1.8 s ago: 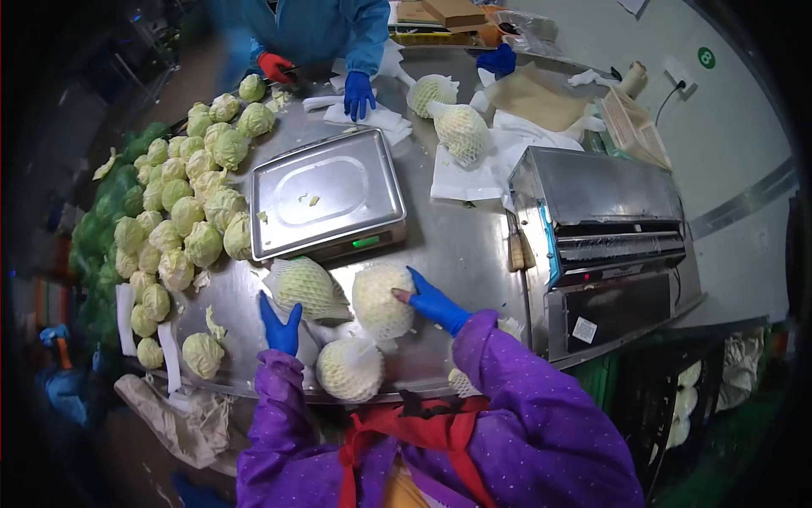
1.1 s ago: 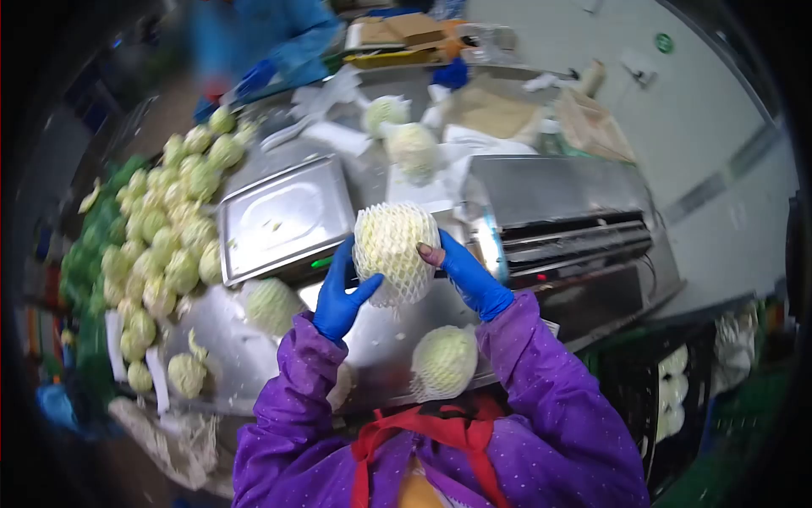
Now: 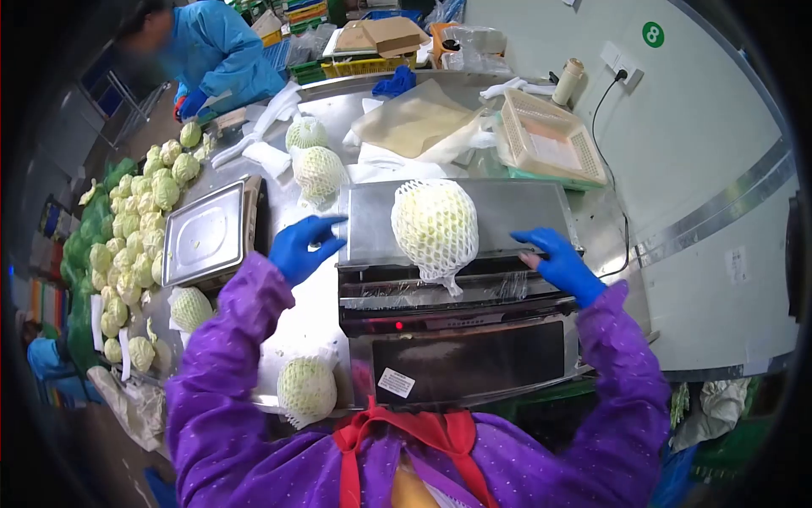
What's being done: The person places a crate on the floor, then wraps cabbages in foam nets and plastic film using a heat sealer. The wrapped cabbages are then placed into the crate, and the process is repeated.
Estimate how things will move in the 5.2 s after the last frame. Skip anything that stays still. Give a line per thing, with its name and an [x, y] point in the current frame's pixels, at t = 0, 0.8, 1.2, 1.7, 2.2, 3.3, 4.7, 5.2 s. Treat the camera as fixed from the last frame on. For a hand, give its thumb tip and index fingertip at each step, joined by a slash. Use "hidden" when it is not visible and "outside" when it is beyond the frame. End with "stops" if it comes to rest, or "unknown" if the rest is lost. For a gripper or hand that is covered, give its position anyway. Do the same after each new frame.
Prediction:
cabbage in white foam net: [434, 226] [434, 226] [434, 226] [434, 226] [442, 233] [430, 374] [387, 410] [380, 474]
clear plastic film: [444, 295] [452, 290] [429, 294] [441, 197] [441, 235] [451, 289] stops
left hand: [342, 244]/[346, 221] [359, 289]/[369, 283] [361, 309]/[367, 308] [353, 203]/[405, 177] [419, 243]/[420, 183] [375, 387]/[393, 368] [368, 408]/[361, 385] [398, 452]/[419, 449]
right hand: [524, 257]/[513, 231] [539, 275]/[518, 270] [515, 300]/[510, 300] [516, 198]/[489, 171] [471, 243]/[465, 192] [524, 361]/[510, 375] [383, 377]/[382, 383] [445, 433]/[445, 421]

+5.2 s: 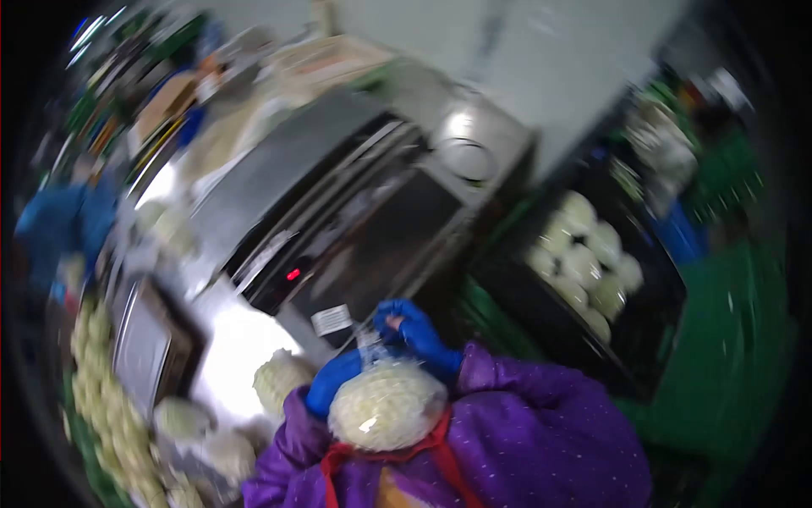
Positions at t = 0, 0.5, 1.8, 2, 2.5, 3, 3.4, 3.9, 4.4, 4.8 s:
cabbage in white foam net: [387, 405] [471, 376] hidden hidden hidden hidden hidden hidden hidden hidden
cabbage in white foam net: [283, 382] [283, 382] [287, 386] [284, 389] [223, 212] [261, 174] stops
clear plastic film: [324, 216] [324, 216] [324, 216] [324, 216] [324, 216] [324, 216] [306, 223] [300, 221] [254, 161] [286, 185]
left hand: [364, 363]/[383, 349] [489, 315]/[514, 314] [264, 403]/[261, 399] [262, 401]/[261, 393] [199, 225]/[200, 219] [207, 245]/[204, 233] [231, 277]/[247, 262] [237, 257]/[242, 247] [183, 180]/[188, 141] [261, 198]/[227, 156]
right hand: [386, 314]/[380, 305] [524, 391]/[508, 335] [336, 385]/[318, 358] [286, 401]/[276, 365] [233, 209]/[224, 172] [326, 135]/[302, 126] [345, 156]/[328, 167] [325, 157]/[327, 158] [293, 95]/[261, 86] [292, 171]/[265, 143]

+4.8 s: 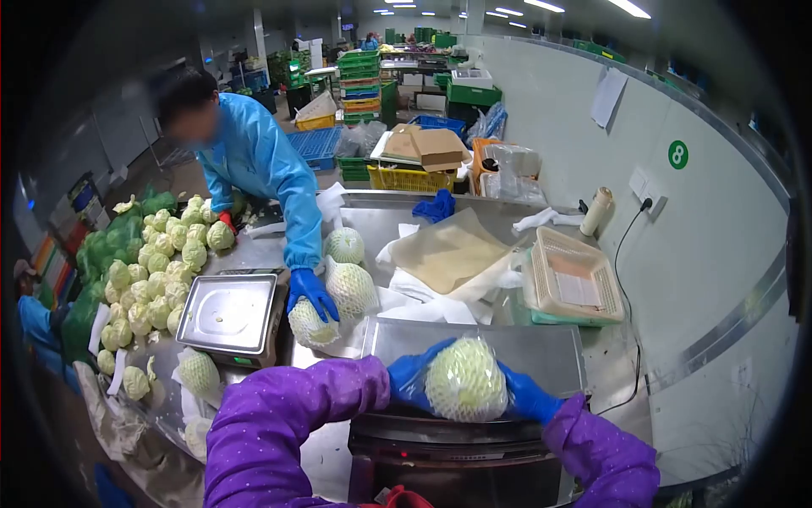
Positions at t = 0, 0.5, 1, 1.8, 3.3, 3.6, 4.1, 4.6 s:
cabbage in white foam net: [466, 380] outside [427, 506] [403, 491] hidden hidden hidden hidden
clear plastic film: [466, 377] [465, 429] stops
left hand: [444, 406]/[453, 337] outside/[418, 477] [378, 502]/[394, 495] [369, 474]/[368, 475] unknown
right hand: [485, 402]/[488, 356] outside/[487, 500] [500, 507]/outside [435, 473]/[424, 469] unknown

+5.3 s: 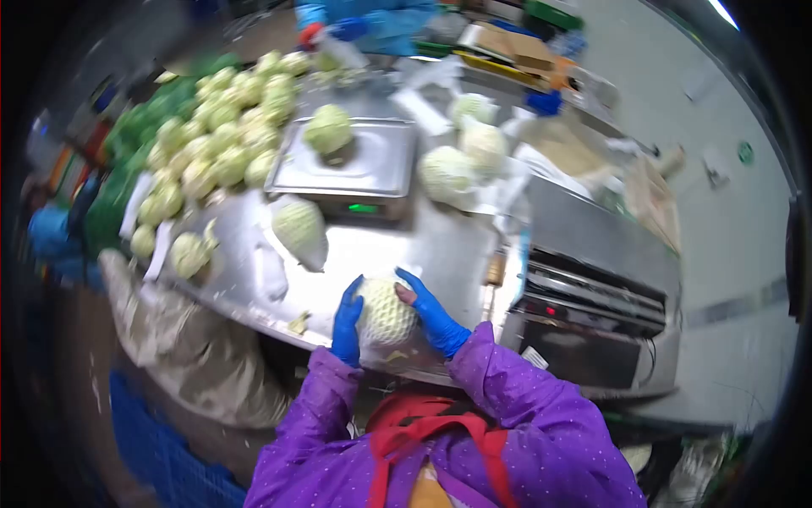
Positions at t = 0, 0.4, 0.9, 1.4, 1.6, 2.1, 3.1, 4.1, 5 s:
cabbage in white foam net: [384, 311] [595, 234] [615, 235] [615, 235] [615, 235] [615, 235] [592, 359] [563, 342] [523, 434]
clear plastic film: [594, 292] [594, 292] [594, 292] [580, 286] [585, 277] [620, 226] [587, 296] stops
left hand: [364, 297]/[363, 277] [606, 250]/[611, 208] [579, 246]/[589, 224] [543, 264]/[554, 275] [550, 271]/[560, 278] [602, 185]/[632, 183] [565, 385]/[559, 358] [505, 313]/[501, 320] [551, 390]/[564, 363]
right hand: [398, 290]/[400, 270] [624, 215]/[610, 209] [648, 267]/[645, 255] [639, 294]/[634, 288] [651, 278]/[645, 280] [674, 237]/[675, 210] [648, 353]/[628, 352] [603, 333]/[598, 339] [563, 370]/[555, 357]

